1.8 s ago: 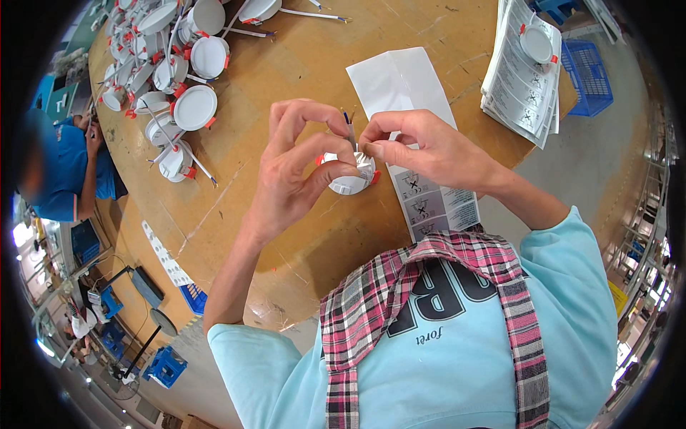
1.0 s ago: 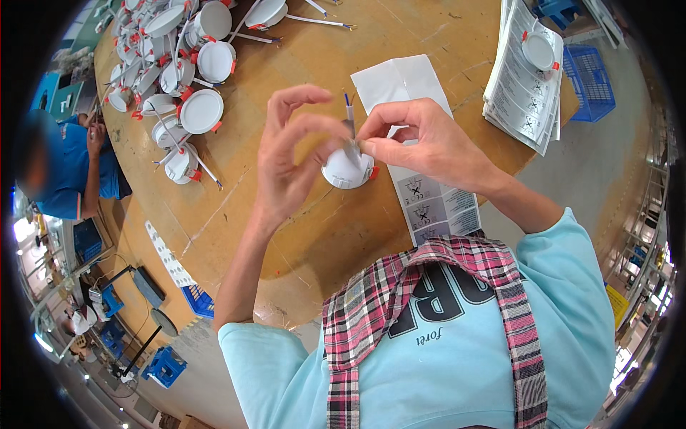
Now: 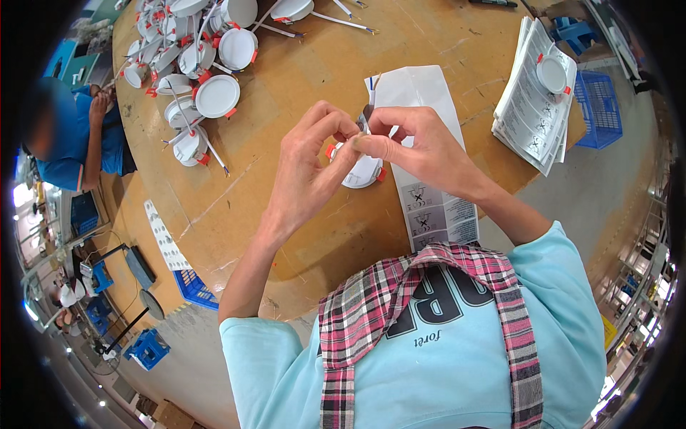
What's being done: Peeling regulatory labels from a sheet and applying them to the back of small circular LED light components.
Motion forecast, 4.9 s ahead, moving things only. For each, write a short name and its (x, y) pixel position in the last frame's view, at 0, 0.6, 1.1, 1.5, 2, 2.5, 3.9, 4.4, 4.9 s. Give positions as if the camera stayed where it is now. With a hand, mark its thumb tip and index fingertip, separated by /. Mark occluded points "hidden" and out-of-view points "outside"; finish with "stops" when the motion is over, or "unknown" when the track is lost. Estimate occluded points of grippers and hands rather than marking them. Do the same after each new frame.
round white LED downlight with red clips: (358, 165) (361, 150) (358, 134) (361, 137) (365, 161) (353, 161) (358, 185) (359, 185) (350, 191)
silver regulatory label: (364, 121) (367, 124) (370, 114) (381, 115) (376, 130) (374, 109) (371, 138) (366, 143) (349, 145)
left hand: (358, 142)/(351, 140) (342, 126)/(342, 132) (361, 123)/(343, 134) (360, 117)/(361, 134) (345, 119)/(337, 133) (318, 87)/(320, 101) (364, 189)/(343, 168) (353, 176)/(329, 155) (329, 142)/(336, 138)
right hand: (363, 144)/(368, 151) (388, 131)/(394, 145) (378, 126)/(383, 138) (377, 134)/(381, 134) (403, 142)/(402, 134) (420, 124)/(421, 121) (408, 111)/(387, 112) (380, 137)/(364, 118) (365, 139)/(361, 125)

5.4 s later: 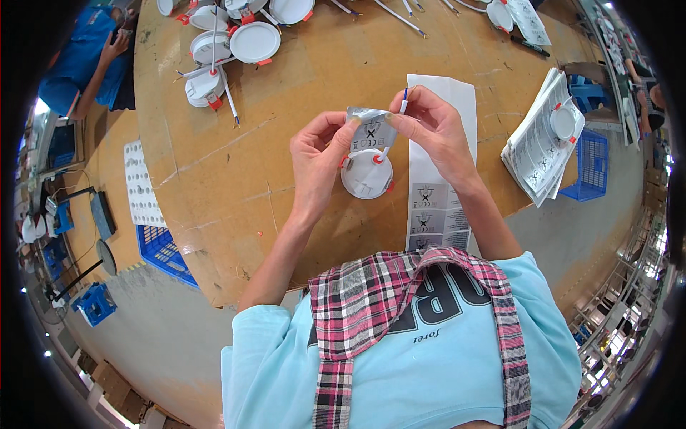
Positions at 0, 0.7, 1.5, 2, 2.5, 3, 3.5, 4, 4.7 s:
round white LED downlight with red clips: (367, 174) (367, 173) (363, 176) (362, 177) (361, 177) (359, 176) (357, 176) (304, 176) (279, 166)
silver regulatory label: (371, 130) (369, 125) (372, 126) (375, 128) (372, 125) (368, 121) (366, 118) (269, 138) (244, 124)
left hand: (353, 122)/(358, 120) (348, 120)/(353, 116) (340, 112)/(355, 113) (365, 119)/(365, 116) (343, 107)/(357, 108) (346, 112)/(353, 108) (365, 178)/(335, 140) (316, 183)/(289, 161) (300, 182)/(256, 155)
right hand: (392, 119)/(394, 113) (392, 115)/(395, 109) (388, 118)/(398, 113) (389, 119)/(399, 116) (391, 117)/(400, 114) (394, 107)/(393, 110) (381, 113)/(379, 107) (385, 96)/(376, 95) outside

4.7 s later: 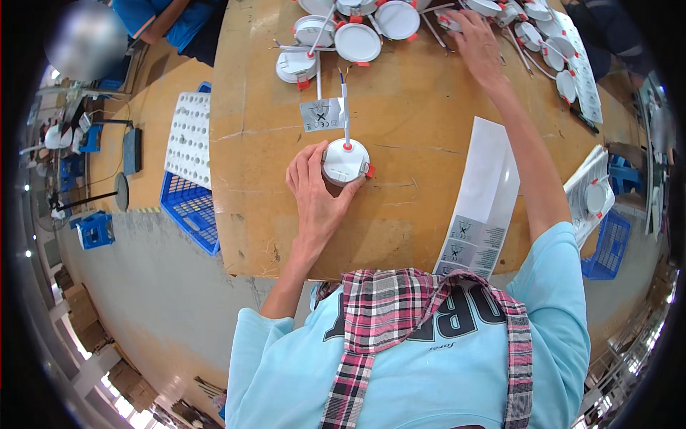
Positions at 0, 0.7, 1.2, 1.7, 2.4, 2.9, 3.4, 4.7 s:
round white LED downlight with red clips: (454, 21) (421, 167) (413, 170) stops
silver regulatory label: (478, 233) (478, 233) (478, 233) (478, 233) (480, 218) (481, 221) (480, 216) (579, 206)
left hand: (357, 183)/(326, 145) (436, 191)/(425, 139) (428, 210)/(419, 166) (462, 199)/(450, 179) (463, 186)/(460, 181) (467, 187)/(459, 169) (466, 185)/(458, 166) (476, 203)/(466, 173)
right hand: (457, 36)/(455, 15) (457, 120)/(442, 134) (505, 168)/(504, 156) (483, 211)/(490, 195) (479, 207)/(483, 195) (476, 210)/(484, 203) (475, 205)/(484, 202) (600, 199)/(597, 189)

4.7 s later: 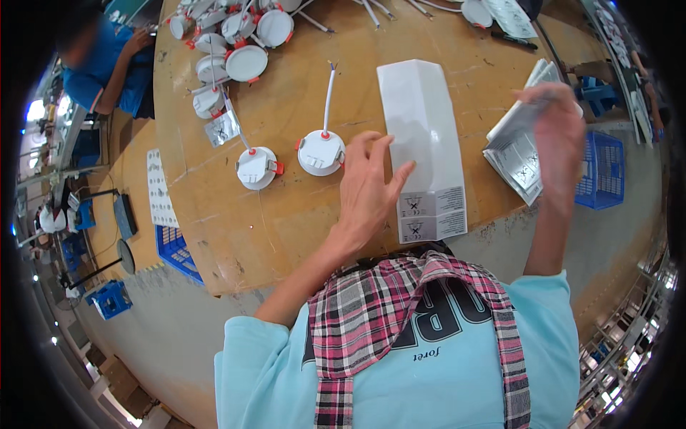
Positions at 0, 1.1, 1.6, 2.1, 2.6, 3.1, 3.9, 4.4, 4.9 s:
round white LED downlight with red clips: (320, 152) (334, 175) (335, 178) (335, 178) (335, 178) (335, 178) (337, 175) (338, 172) (337, 178)
silver regulatory label: (517, 121) (365, 130) (344, 131) (339, 121) (338, 122) (337, 124) (343, 118) (343, 115) (347, 122)
left hand: (405, 164)/(384, 137) (351, 182)/(302, 144) (323, 131)/(321, 132) (316, 117)/(315, 121) (315, 118)/(317, 117) (313, 119)/(318, 117) (320, 138)/(309, 126) unknown
right hand: (543, 103)/(534, 93) (388, 129)/(384, 125) (364, 131)/(367, 127) (357, 120)/(358, 113) (355, 121)/(357, 112) (356, 121)/(359, 111) (339, 109)/(356, 111) (340, 121)/(355, 110) (348, 107)/(363, 98)

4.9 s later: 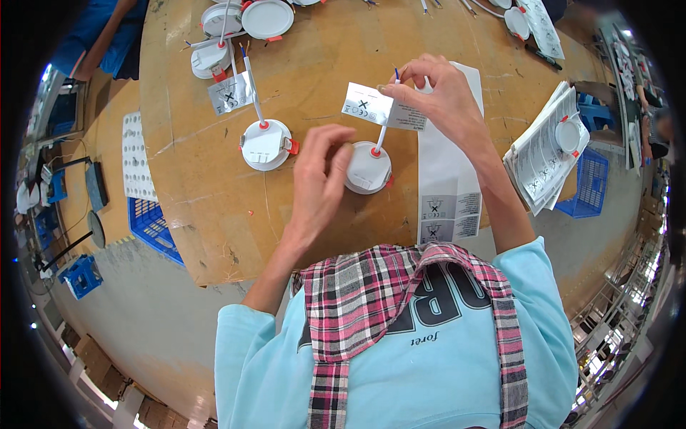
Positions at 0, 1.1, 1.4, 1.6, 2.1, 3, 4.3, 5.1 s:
left hand: (353, 153)/(350, 135) (397, 119)/(417, 112) (393, 121)/(404, 112) (390, 117)/(402, 106) (386, 108)/(396, 104) (385, 104)/(399, 98) (386, 93)/(386, 98) (383, 100)/(382, 97)
right hand: (389, 91)/(401, 84) (411, 124)/(416, 117) (411, 126)/(420, 120) (411, 124)/(423, 119) (417, 117)/(425, 114) (419, 113)/(429, 112) (409, 116)/(421, 105) (404, 119)/(406, 96)

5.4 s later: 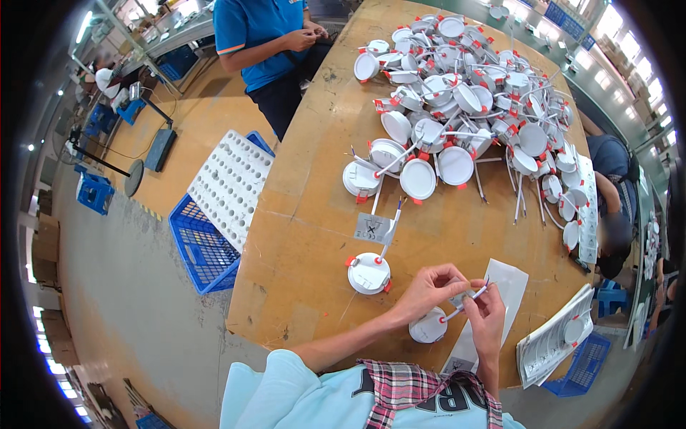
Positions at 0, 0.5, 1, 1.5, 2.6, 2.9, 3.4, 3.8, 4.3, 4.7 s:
round white LED downlight with red clips: (428, 324) (429, 322) (428, 321) (428, 321) (429, 310) (429, 316) (427, 319) (428, 323) (408, 288) (399, 275)
silver regulatory label: (462, 297) (461, 297) (460, 297) (458, 297) (449, 278) (451, 281) (446, 277) (444, 281) (417, 241) (406, 224)
left hand: (464, 285)/(464, 287) (462, 284)/(463, 285) (459, 284)/(460, 284) (461, 281)/(462, 281) (438, 252)/(434, 233) (430, 275)/(424, 253) (425, 328)/(433, 317) (430, 337)/(436, 315) (413, 304)/(417, 285) (400, 292)/(407, 276)
right hand: (466, 299)/(472, 286) (467, 297)/(468, 296) (465, 298)/(467, 301) (468, 294)/(467, 301) (465, 280)/(460, 287) (467, 284)/(461, 291) (455, 290)/(453, 295) (449, 295)/(452, 295) (466, 283)/(471, 270) (550, 223)/(551, 217)

